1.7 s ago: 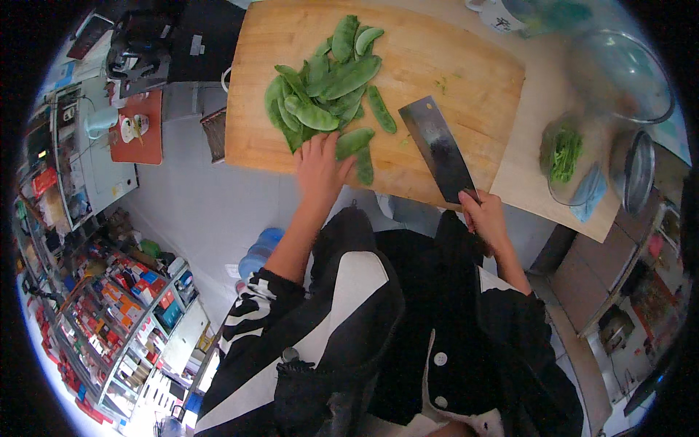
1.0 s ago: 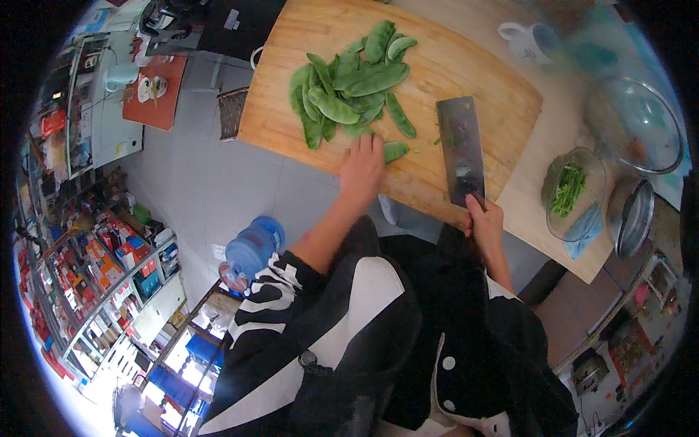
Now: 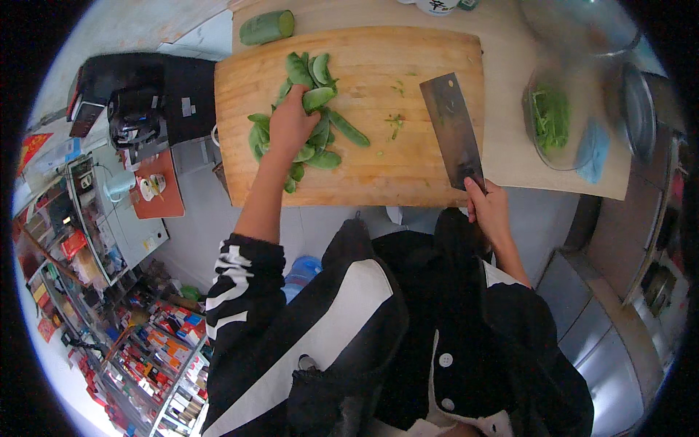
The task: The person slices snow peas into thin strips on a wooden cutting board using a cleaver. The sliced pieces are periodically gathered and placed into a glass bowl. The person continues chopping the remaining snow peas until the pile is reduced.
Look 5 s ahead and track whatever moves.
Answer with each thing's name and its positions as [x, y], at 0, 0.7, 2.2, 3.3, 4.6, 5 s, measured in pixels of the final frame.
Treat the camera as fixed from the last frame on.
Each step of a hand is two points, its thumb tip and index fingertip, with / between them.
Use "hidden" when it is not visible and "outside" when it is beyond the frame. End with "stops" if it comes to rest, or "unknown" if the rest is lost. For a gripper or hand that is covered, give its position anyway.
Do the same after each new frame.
steel cleaver with wooden handle: [453, 132] [426, 155] [432, 117] [416, 127] [440, 158] [429, 147]
bunch of green snow peas: [319, 101] [351, 134] [404, 128] [395, 127] [401, 139] [403, 134]
left hand: [321, 119]/[312, 102] [337, 135]/[345, 114] [387, 115]/[391, 100] [395, 152]/[401, 133] [393, 121]/[384, 112] [405, 133]/[395, 118]
right hand: [468, 178]/[470, 200] [443, 198]/[449, 215] [455, 158]/[459, 169] [446, 169]/[449, 171] [448, 203]/[429, 227] [429, 194]/[411, 205]

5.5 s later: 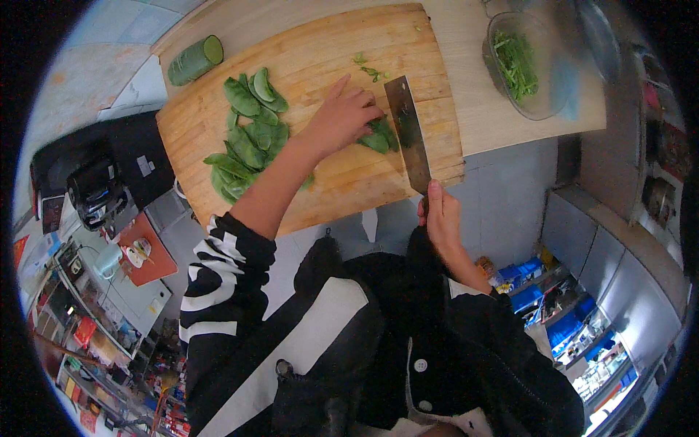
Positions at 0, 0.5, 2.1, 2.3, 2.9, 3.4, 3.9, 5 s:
steel cleaver with wooden handle: [410, 134] [416, 127] [380, 127] [365, 138] [367, 124] [378, 115] [351, 109] [347, 120]
bunch of green snow peas: [376, 133] [364, 126] [355, 130] [355, 127] [359, 133] stops
left hand: [366, 131]/[378, 115] [348, 121]/[352, 107] [356, 145]/[354, 127] [354, 147]/[351, 135] stops
right hand: [434, 179]/[422, 206] [448, 169]/[440, 195] [428, 156]/[424, 147] [424, 163]/[420, 145] [420, 147]/[416, 135] [418, 142]/[413, 131] [402, 136]/[397, 128] [393, 136]/[395, 132]

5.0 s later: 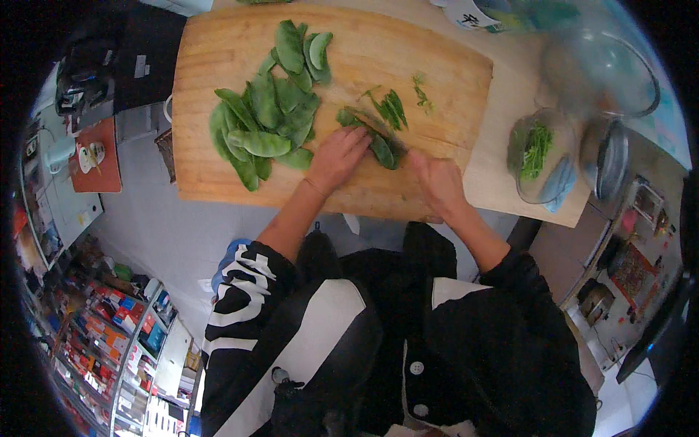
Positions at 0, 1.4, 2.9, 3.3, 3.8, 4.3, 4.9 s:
steel cleaver with wooden handle: [375, 123] [393, 153] [372, 137] [389, 131] [371, 132] [386, 152] [411, 148]
bunch of green snow peas: [375, 139] [376, 142] [380, 139] [381, 138] [386, 128] stops
right hand: [411, 161]/[410, 156] [442, 193]/[442, 192] [404, 170]/[410, 174] [429, 175]/[430, 181] [413, 177]/[418, 184] [417, 192]/[425, 197] [441, 193]/[433, 209]

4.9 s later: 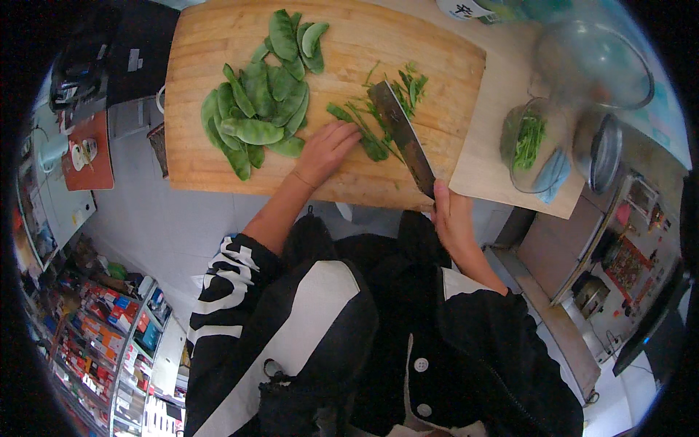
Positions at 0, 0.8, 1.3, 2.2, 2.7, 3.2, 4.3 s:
steel cleaver with wooden handle: [404, 137] [381, 144] [378, 135] [350, 115] [366, 140] [433, 141] [413, 143]
bunch of green snow peas: [379, 120] [386, 117] [386, 114] [386, 114] [387, 112] [398, 114] [426, 106]
left hand: [346, 148]/[357, 133] [345, 143]/[354, 132] [345, 142]/[353, 132] [344, 143]/[350, 132] [344, 142]/[350, 133] [354, 104]/[357, 91] [353, 130]/[361, 118]
right hand: [434, 181]/[427, 198] [416, 189]/[415, 197] [410, 178]/[407, 186] [391, 161]/[396, 179] [394, 183]/[400, 190] [450, 191]/[436, 216] [439, 189]/[428, 201]

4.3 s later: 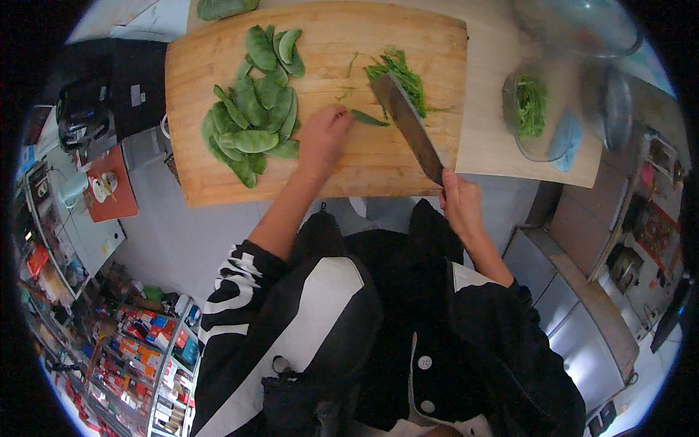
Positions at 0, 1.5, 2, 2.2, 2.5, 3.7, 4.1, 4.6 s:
steel cleaver with wooden handle: [410, 127] [429, 74] [446, 106] [452, 116] [456, 141] [574, 146] [588, 147] [545, 128]
bunch of green snow peas: [400, 84] [405, 93] [405, 93] [405, 93] [402, 96] [545, 107] [531, 102] [531, 102]
left hand: [348, 125]/[352, 111] [343, 78]/[340, 59] [339, 101]/[338, 77] [337, 103]/[335, 80] [366, 95]/[346, 70] [558, 116]/[558, 102] [556, 152]/[565, 133] [434, 85]/[439, 57]
right hand: [442, 169]/[435, 184] [449, 122]/[449, 130] [466, 149]/[452, 169] [473, 158]/[453, 185] [474, 174]/[448, 202] [576, 178]/[545, 184] [584, 178]/[560, 168] [541, 171]/[526, 184]

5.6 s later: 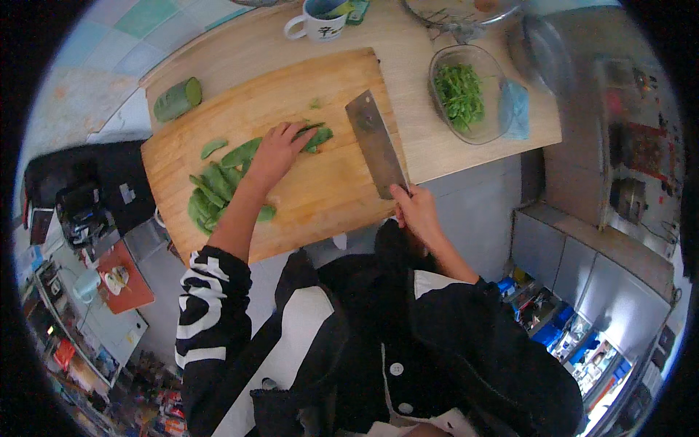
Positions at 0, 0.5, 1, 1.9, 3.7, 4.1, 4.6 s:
steel cleaver with wooden handle: [377, 144] [321, 109] [349, 142] [313, 141] [298, 157] [322, 168] [325, 168]
bunch of green snow peas: [309, 137] [299, 142] [291, 160] [290, 159] [309, 151] stops
left hand: [294, 150]/[314, 127] [298, 171]/[298, 151] [272, 172]/[271, 153] [291, 178]/[295, 160] [302, 176]/[306, 165] stops
right hand: [392, 186]/[392, 198] [365, 129]/[378, 136] [388, 163]/[397, 185] [357, 164]/[368, 171] [340, 187]/[346, 172] [362, 200]/[368, 189] [365, 198]/[370, 192]

